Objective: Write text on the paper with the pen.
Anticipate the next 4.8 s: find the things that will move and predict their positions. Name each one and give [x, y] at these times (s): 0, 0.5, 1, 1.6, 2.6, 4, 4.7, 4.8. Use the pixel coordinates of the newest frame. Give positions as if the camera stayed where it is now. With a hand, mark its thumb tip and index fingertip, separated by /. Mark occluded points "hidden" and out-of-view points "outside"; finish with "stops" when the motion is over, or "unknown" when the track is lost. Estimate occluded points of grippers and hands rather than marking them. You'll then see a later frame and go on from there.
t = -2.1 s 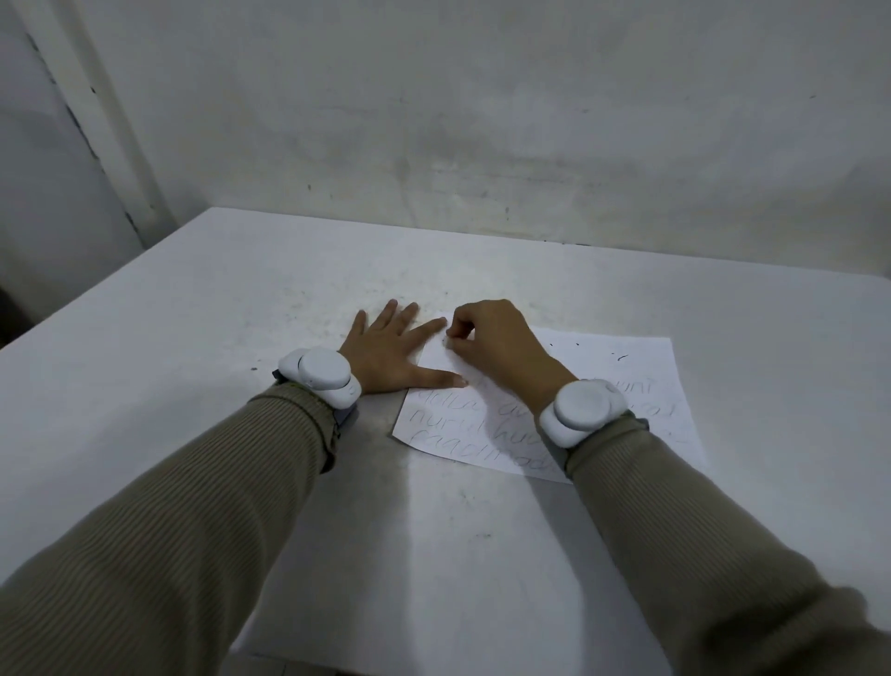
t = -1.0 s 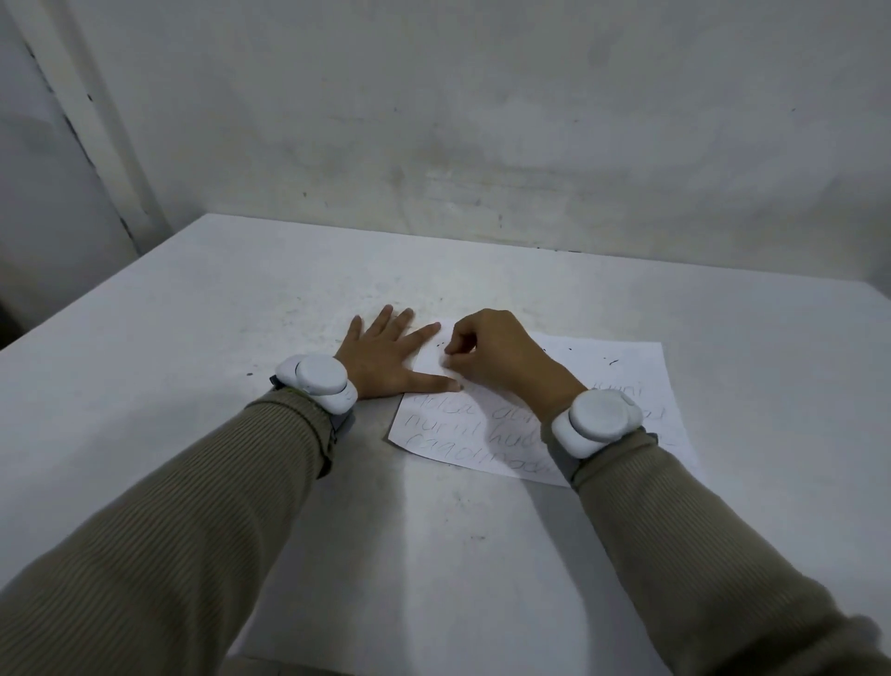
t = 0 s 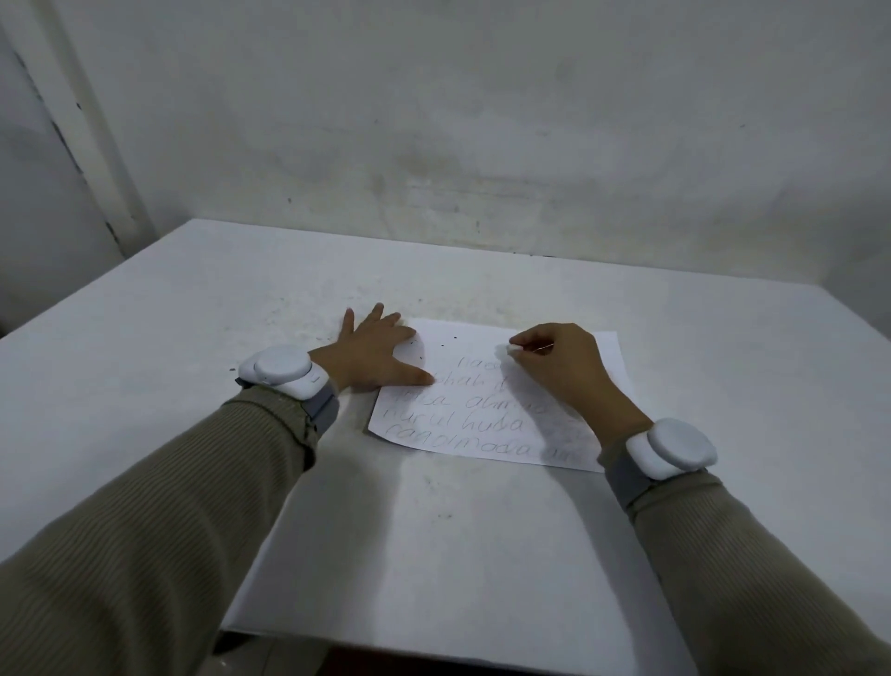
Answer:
small white eraser: [510, 348] [515, 364] [526, 360] [495, 372] [499, 369] [513, 359] [507, 355] [496, 370]
left hand: [431, 378]/[412, 329] [470, 380]/[423, 334] [496, 381]/[418, 331] [491, 383]/[417, 333] [496, 388]/[418, 333] [497, 386]/[437, 331] stops
right hand: [512, 346]/[513, 343] [522, 368]/[517, 359] [533, 363]/[530, 357] [504, 372]/[498, 369] [508, 367]/[502, 366] [521, 359]/[513, 358] [518, 354]/[509, 356] [507, 368]/[500, 370]

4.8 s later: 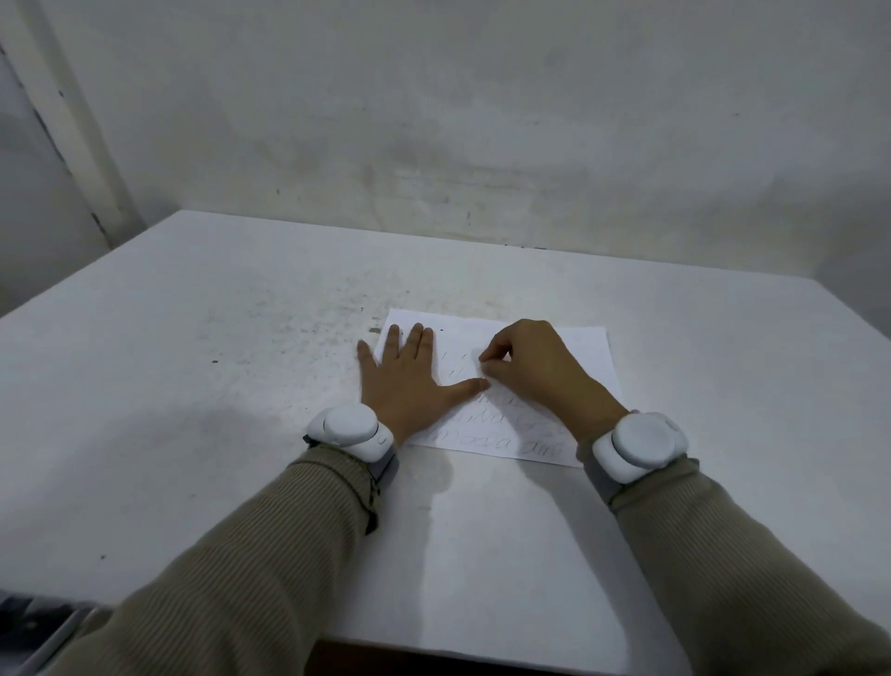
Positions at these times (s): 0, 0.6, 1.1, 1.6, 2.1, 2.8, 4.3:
small white eraser: [482, 362] [500, 346] [489, 357] [481, 360] [493, 347] [485, 348] [474, 353]
right hand: [493, 360]/[486, 362] [508, 346]/[500, 348] [501, 354]/[494, 358] [494, 362]/[485, 364] [499, 348]/[494, 349] [495, 347]/[487, 348] [484, 353]/[476, 353]

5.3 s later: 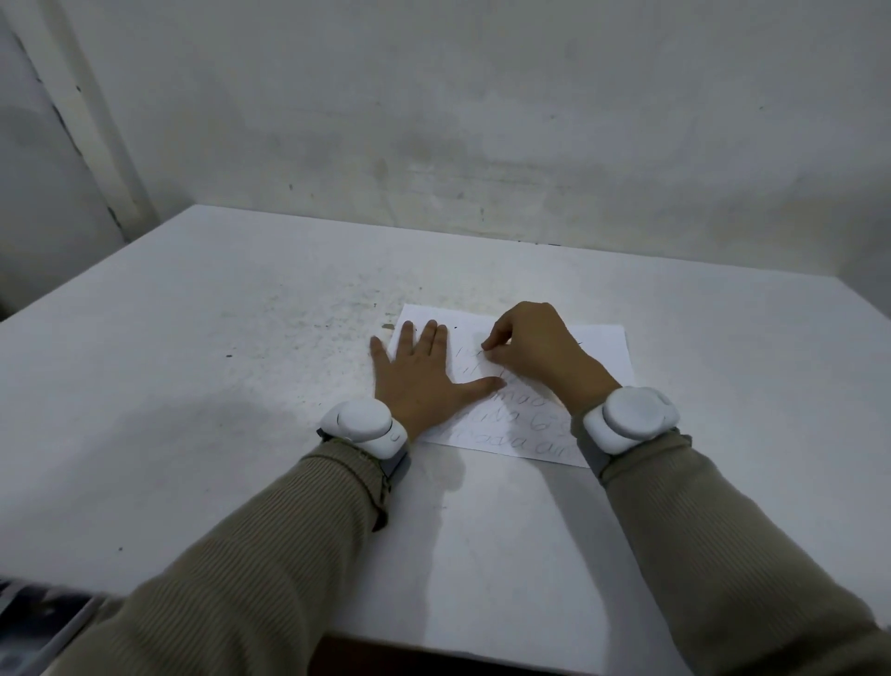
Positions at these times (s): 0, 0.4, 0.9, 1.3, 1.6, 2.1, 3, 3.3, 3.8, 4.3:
right hand: [493, 350]/[486, 349] [491, 352]/[483, 353] [493, 359]/[486, 359] [494, 358]/[488, 356] [501, 349]/[495, 350] [494, 363]/[488, 360] [481, 341]/[474, 344] [487, 350]/[479, 353] [477, 346]/[471, 348] [481, 339]/[470, 343]

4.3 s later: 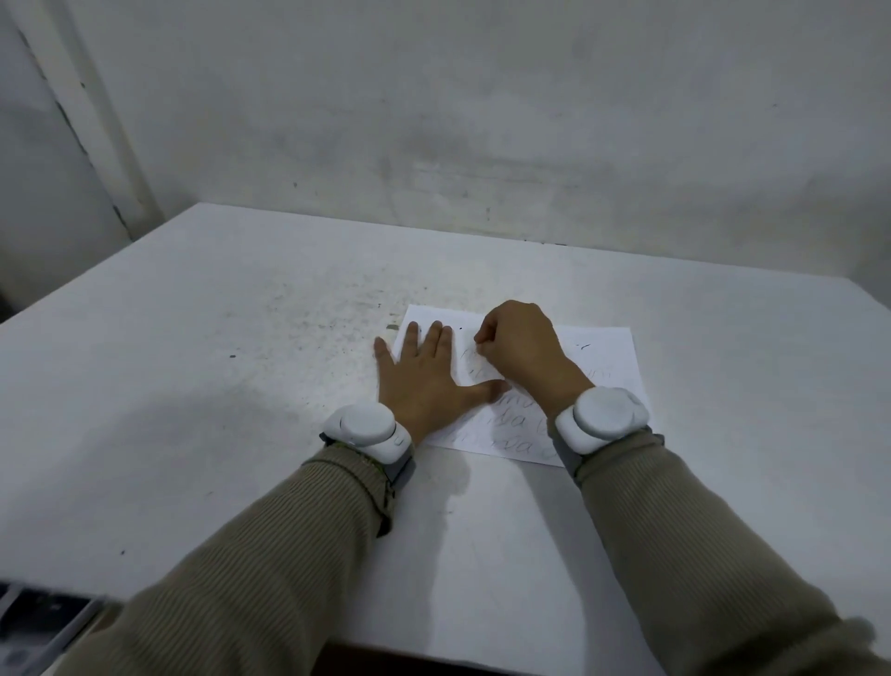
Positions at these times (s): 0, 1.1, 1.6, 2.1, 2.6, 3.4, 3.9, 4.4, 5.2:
small white eraser: [476, 343] [480, 342] [478, 351] [464, 355] [463, 341] [479, 340] [498, 355] [545, 363] [535, 370]
right hand: [487, 340]/[476, 344] [487, 340]/[482, 341] [487, 352]/[479, 352] [470, 351]/[465, 351] [466, 336]/[463, 340] [486, 334]/[483, 339] [509, 355]/[503, 357] [554, 361]/[551, 363] [545, 367]/[538, 365]

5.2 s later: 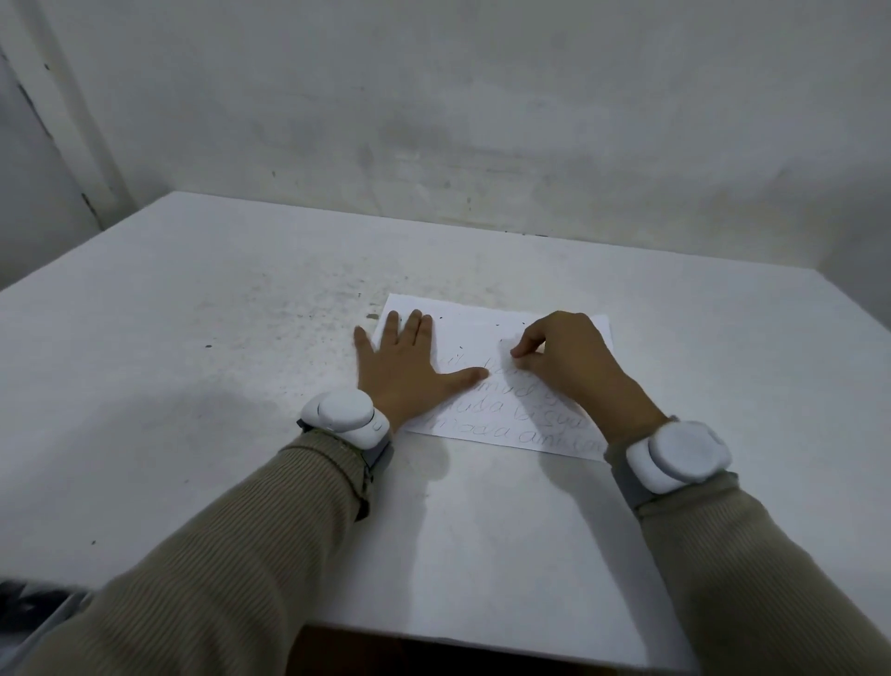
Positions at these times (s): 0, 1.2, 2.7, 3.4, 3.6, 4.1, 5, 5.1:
small white eraser: [514, 357] [500, 348] [513, 357] [501, 349] [519, 340] [504, 356] [539, 342] [521, 348]
right hand: [523, 354]/[517, 353] [514, 343]/[508, 352] [523, 356]/[516, 355] [514, 347]/[503, 349] [530, 336]/[524, 343] [517, 353]/[509, 355] [550, 339]/[543, 343] [535, 344]/[526, 347]

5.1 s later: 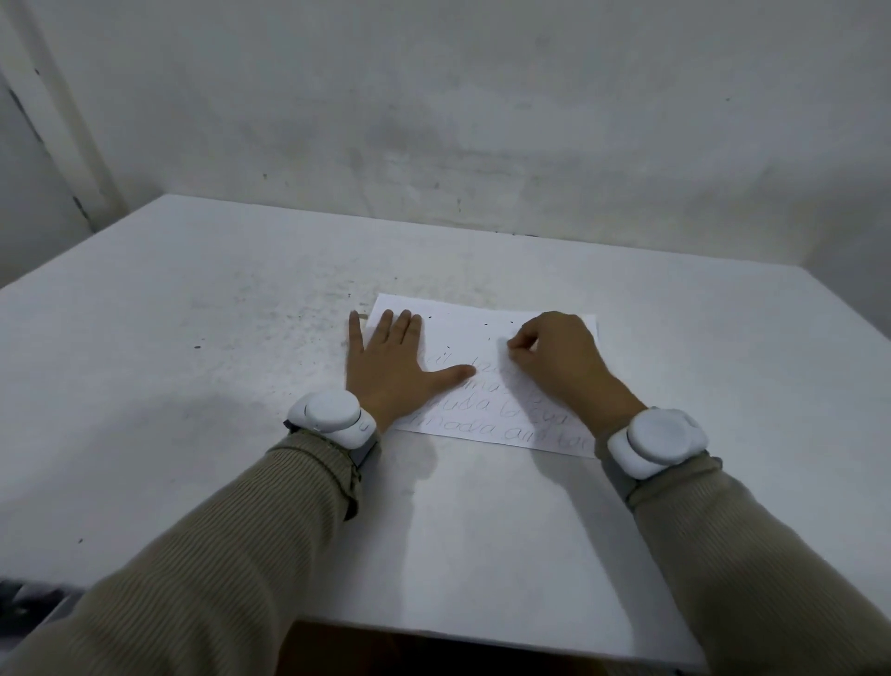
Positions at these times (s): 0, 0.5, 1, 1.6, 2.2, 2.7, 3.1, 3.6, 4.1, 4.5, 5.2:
small white eraser: [508, 347] [531, 348] [530, 347] [542, 331] [574, 343] [573, 353] [570, 356] [572, 344] [585, 353] [566, 352] [559, 347]
left hand: [473, 366]/[415, 309] [475, 368]/[415, 344] [459, 349]/[408, 342] [472, 342]/[448, 314] [571, 393]/[521, 330] stops
right hand: [522, 342]/[514, 346] [537, 347]/[536, 354] [539, 347]/[532, 347] [549, 329]/[543, 329] [580, 345]/[575, 343] [581, 353]/[576, 354] [579, 356]/[576, 358] [580, 344]/[578, 345] [590, 355]/[587, 354] [577, 352]/[573, 356] [570, 346]/[571, 355]

